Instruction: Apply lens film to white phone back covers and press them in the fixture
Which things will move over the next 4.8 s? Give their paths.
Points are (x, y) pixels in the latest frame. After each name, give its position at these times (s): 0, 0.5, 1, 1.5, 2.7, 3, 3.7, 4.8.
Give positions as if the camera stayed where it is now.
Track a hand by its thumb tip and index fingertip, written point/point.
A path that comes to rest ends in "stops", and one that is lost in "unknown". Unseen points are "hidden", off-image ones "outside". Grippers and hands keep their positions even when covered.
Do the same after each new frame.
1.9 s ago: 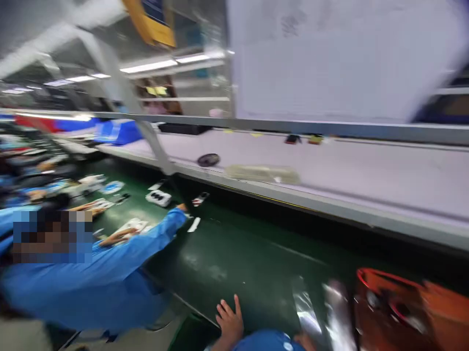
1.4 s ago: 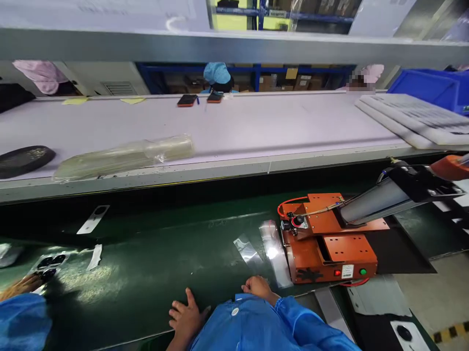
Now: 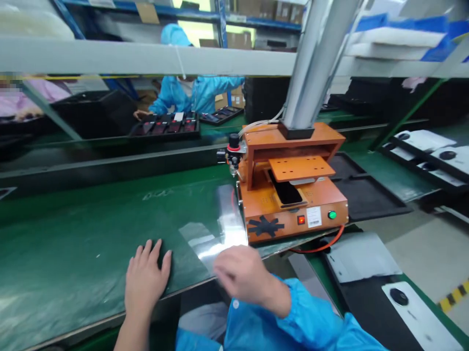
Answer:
white phone back cover: (302, 181) (299, 186) (287, 237) (215, 279) (201, 290) (205, 287) (224, 292) (228, 296)
right hand: (223, 264)/(221, 266) (304, 182)/(306, 177) (306, 249)/(295, 231) (238, 281)/(230, 267) (223, 298)/(213, 279) (230, 293)/(218, 278) (234, 283)/(231, 280) (242, 278)/(242, 275)

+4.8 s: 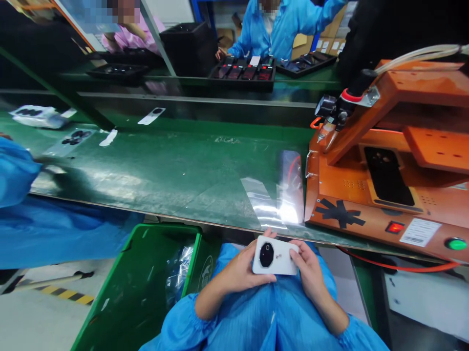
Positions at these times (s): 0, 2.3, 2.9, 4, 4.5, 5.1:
narrow clear film strip: (260, 202) (260, 202) (260, 209) (260, 206) (254, 188) (251, 185)
left hand: (276, 282)/(272, 234) (245, 212)/(247, 204) (214, 201)/(217, 196) (256, 194)/(255, 184) (252, 193)/(251, 188) (251, 192)/(252, 189)
right hand: (291, 250)/(288, 245) (348, 276)/(344, 268) (281, 234)/(274, 232) (276, 213)/(269, 209) (257, 189)/(252, 184) (256, 191)/(252, 187)

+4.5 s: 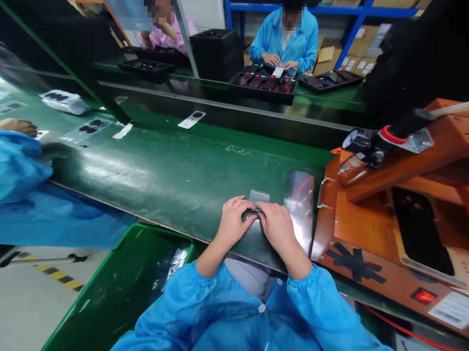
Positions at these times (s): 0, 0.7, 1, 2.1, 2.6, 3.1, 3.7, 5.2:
white phone back cover: (191, 119) (191, 119) (191, 119) (214, 114) (223, 119) (238, 198) (232, 234) (219, 222)
narrow clear film strip: (258, 207) (255, 202) (255, 203) (270, 209) stops
left hand: (255, 217)/(255, 210) (255, 215)/(256, 213) (258, 221)/(260, 212) (219, 132)/(213, 130) (225, 131)/(214, 128) (220, 206)/(227, 201) (243, 266)/(238, 237) (253, 264)/(249, 241)
right hand: (262, 213)/(257, 206) (260, 216)/(257, 211) (265, 218)/(263, 218) unknown

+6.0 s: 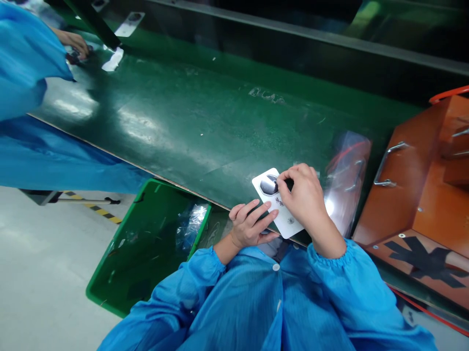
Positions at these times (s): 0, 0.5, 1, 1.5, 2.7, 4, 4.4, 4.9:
white phone back cover: (278, 203) (279, 204) (316, 225) (315, 216) (304, 219) (320, 219) (315, 218) (314, 218)
left hand: (279, 237)/(277, 213) (277, 239)/(274, 212) (278, 194)/(287, 207) (284, 171)/(305, 189) (270, 172)/(295, 175) (287, 187)/(289, 184) (283, 188)/(283, 189) (282, 187)/(283, 189)
right hand: (282, 178)/(279, 181) (290, 240)/(280, 220) (343, 262)/(344, 248) (343, 254)/(344, 235) (336, 261)/(328, 247) (335, 253)/(326, 237) (334, 251)/(325, 232) (330, 249)/(323, 230)

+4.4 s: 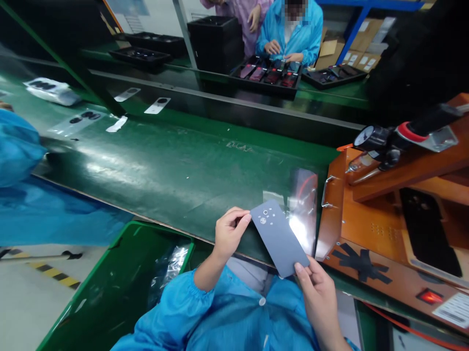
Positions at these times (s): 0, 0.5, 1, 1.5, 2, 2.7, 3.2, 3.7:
white phone back cover: (279, 238) (279, 238) (279, 239) (279, 239) (262, 249) (271, 263) (456, 245) (444, 232)
right hand: (297, 265)/(292, 251) (295, 265)/(292, 250) (296, 265)/(291, 248) (295, 265)/(291, 250) (288, 283)/(277, 270) (304, 303)/(292, 291) outside (464, 265)/(442, 245)

